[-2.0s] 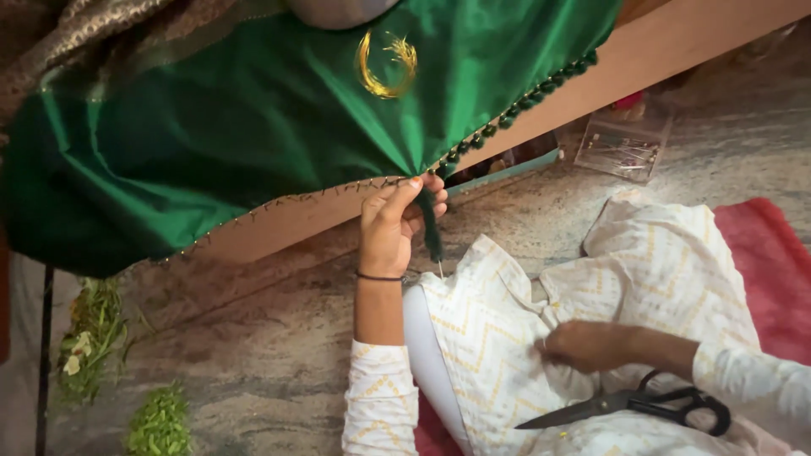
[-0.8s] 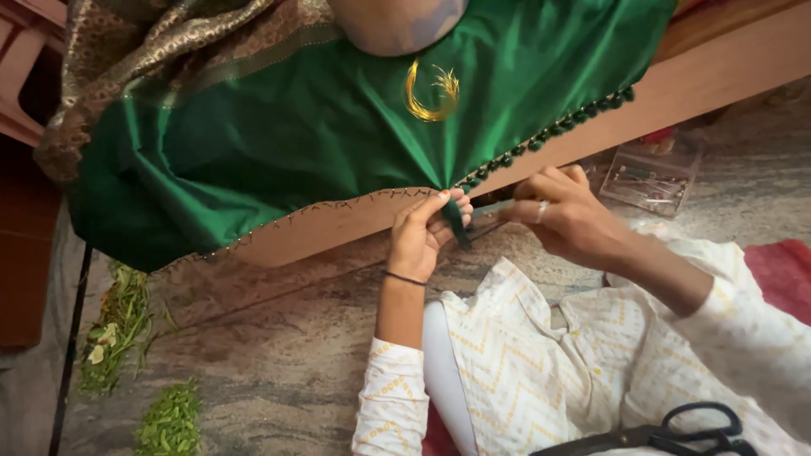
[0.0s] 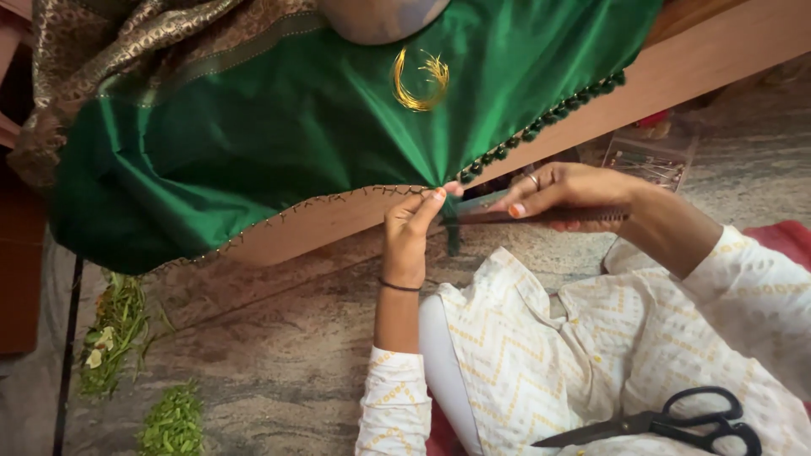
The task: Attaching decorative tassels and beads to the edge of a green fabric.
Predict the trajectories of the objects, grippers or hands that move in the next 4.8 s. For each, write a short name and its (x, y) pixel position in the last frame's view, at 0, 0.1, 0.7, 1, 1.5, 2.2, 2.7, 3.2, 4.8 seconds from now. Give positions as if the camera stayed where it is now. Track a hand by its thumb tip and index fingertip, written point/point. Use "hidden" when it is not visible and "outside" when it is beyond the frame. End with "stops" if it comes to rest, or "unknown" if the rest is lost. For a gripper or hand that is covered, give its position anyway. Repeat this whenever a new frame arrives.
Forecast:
brown comb: (539, 217) (539, 219) (563, 355) stops
green thread bundle with needle: (452, 224) (456, 229) (448, 205) (464, 223) (458, 214) (454, 216) (452, 221) (450, 219) (440, 214)
left hand: (439, 194)/(454, 191) (438, 193)/(457, 192) (453, 211)/(458, 207) (431, 207)/(431, 188) (448, 199)/(459, 195) (443, 196)/(451, 193) (443, 195)/(452, 192) (441, 195)/(448, 192) (429, 184)/(437, 183)
right hand: (515, 210)/(499, 214) (513, 217)/(498, 218) (455, 190)/(445, 193) (454, 198)/(444, 207) (467, 210)/(458, 198) (448, 96)/(449, 87) (456, 105)/(457, 97) (459, 239)/(460, 243) outside/(788, 380)

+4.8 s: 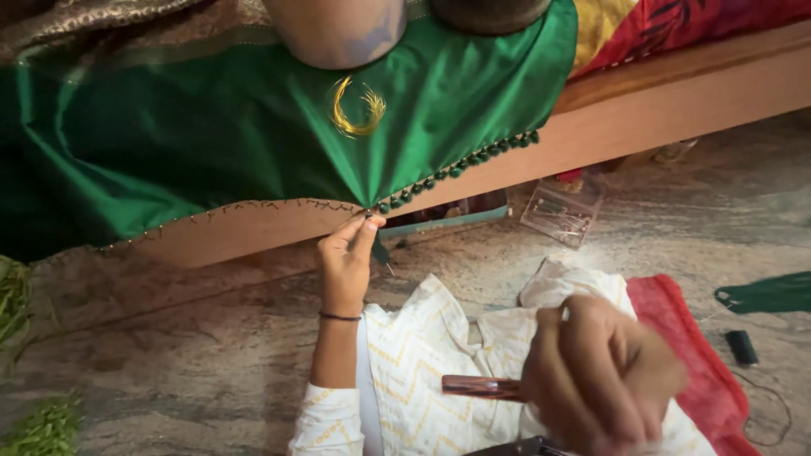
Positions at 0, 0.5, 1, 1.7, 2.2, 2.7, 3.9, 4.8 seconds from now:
single gold thread strand: hidden hidden hidden (372, 221) (383, 215) hidden (389, 216) (390, 218)
left hand: (372, 220)/(380, 220) (367, 219)/(373, 218) (371, 219)/(375, 216) (370, 223)/(378, 220) (379, 224)/(390, 220) (377, 219)/(383, 219) (382, 225)/(393, 224) (387, 226)/(394, 222)
right hand: (665, 422)/(649, 428) (766, 342)/(738, 347) unknown

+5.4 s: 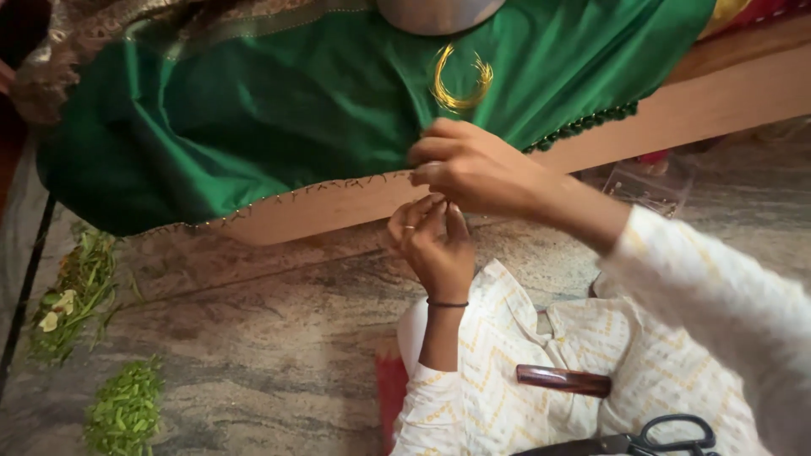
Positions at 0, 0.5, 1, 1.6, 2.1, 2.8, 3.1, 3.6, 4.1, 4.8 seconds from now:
single gold thread strand: (469, 193) (467, 193) (468, 196) (470, 200) (463, 197) (454, 193) (455, 195) (453, 186) (451, 177) (446, 189)
right hand: (444, 193)/(432, 183) (490, 208)/(481, 198) (438, 193)/(438, 184) (489, 201)/(483, 192) (446, 194)/(440, 187) (463, 202)/(457, 189) (462, 205)/(458, 193) (473, 211)/(457, 195) (473, 192)/(478, 190) (464, 183)/(466, 184)

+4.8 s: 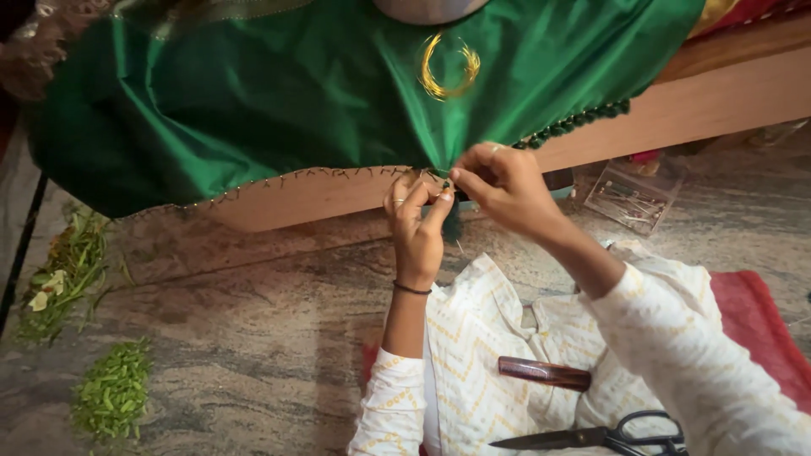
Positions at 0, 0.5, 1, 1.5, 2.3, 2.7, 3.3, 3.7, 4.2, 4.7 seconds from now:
single gold thread strand: (438, 181) (444, 180) (448, 183) (449, 186) (455, 193) (446, 184) (449, 196) (450, 201) (455, 192) hidden
left hand: (448, 195)/(443, 202) (442, 194)/(434, 191) (432, 183)/(431, 178) (445, 191)/(439, 188) (445, 197)/(451, 196) (444, 196)/(438, 193) (439, 197)/(442, 201) (435, 197)/(439, 204) (449, 199)/(448, 191) (449, 187)/(441, 185)
right hand: (456, 176)/(458, 177) (454, 179)/(452, 180) (465, 181)/(464, 181) (459, 189)/(461, 177) (467, 197)/(470, 199) (466, 192)/(461, 180) (464, 203)/(464, 200) (470, 203)/(473, 203) (463, 193)/(462, 182) (459, 188)/(457, 177)

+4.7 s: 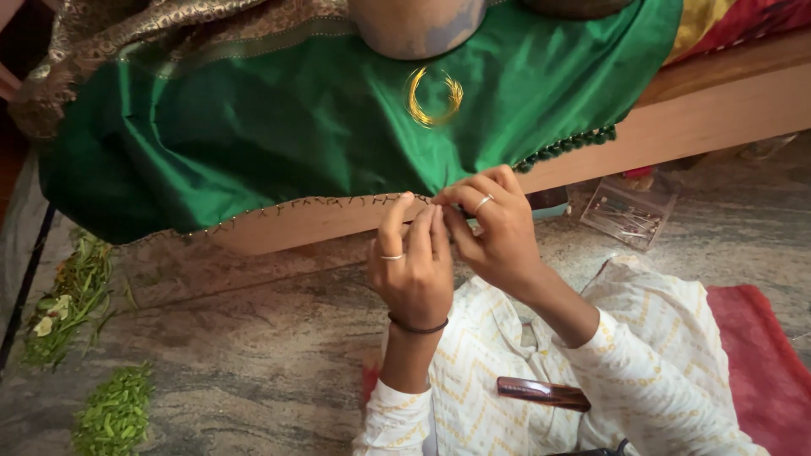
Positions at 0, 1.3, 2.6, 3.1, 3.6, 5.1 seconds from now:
black-handled scissors: (602, 452) (602, 452) (602, 452) (623, 455) (615, 306) (536, 314)
green thread bundle with needle: (445, 240) (445, 240) (441, 216) (447, 211) (436, 224) (429, 234)
left hand: (434, 207)/(427, 205) (425, 215)/(427, 215) (445, 226)/(430, 214) (448, 202)/(422, 186) (415, 213)/(416, 205) (420, 223)/(421, 224)
right hand: (445, 207)/(442, 197) (462, 214)/(463, 210) (612, 425)/(610, 415) outside/(639, 455) (600, 350)/(619, 355) (551, 337)/(559, 355)

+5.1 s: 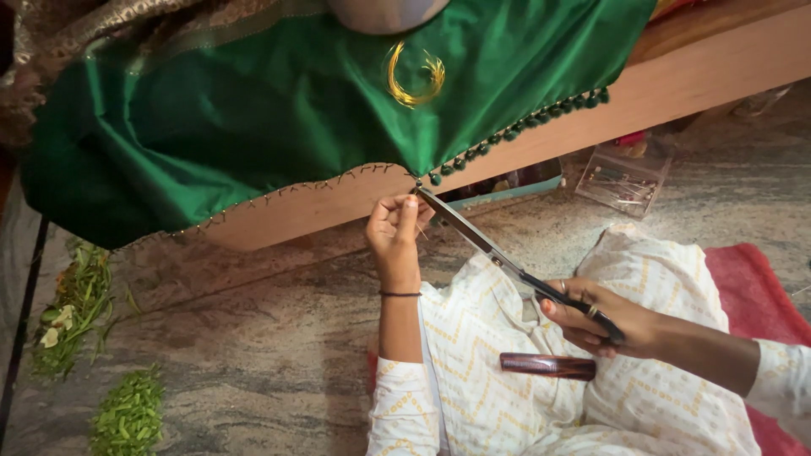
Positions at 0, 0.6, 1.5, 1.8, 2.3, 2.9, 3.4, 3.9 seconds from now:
black-handled scissors: (522, 275) (557, 269) (546, 209) (532, 209) (533, 214) (527, 208) (612, 416) (610, 381)
green thread bundle with needle: (419, 209) (424, 193) (420, 247) (422, 228) (428, 238) (434, 224) (432, 245) (485, 235)
left hand: (410, 199)/(412, 200) (414, 176)/(413, 169) (417, 202)/(432, 202) (420, 204)/(435, 205) (422, 206)/(437, 208) (428, 203)/(438, 205) (424, 211)/(436, 208) (466, 208)/(475, 206)
right hand: (546, 303)/(556, 321) (591, 292)/(608, 316) (574, 267)/(594, 229) (549, 263)/(579, 229) (549, 268)/(579, 231) (551, 257)/(580, 238) (660, 446)/(646, 416) (510, 269)/(509, 245)

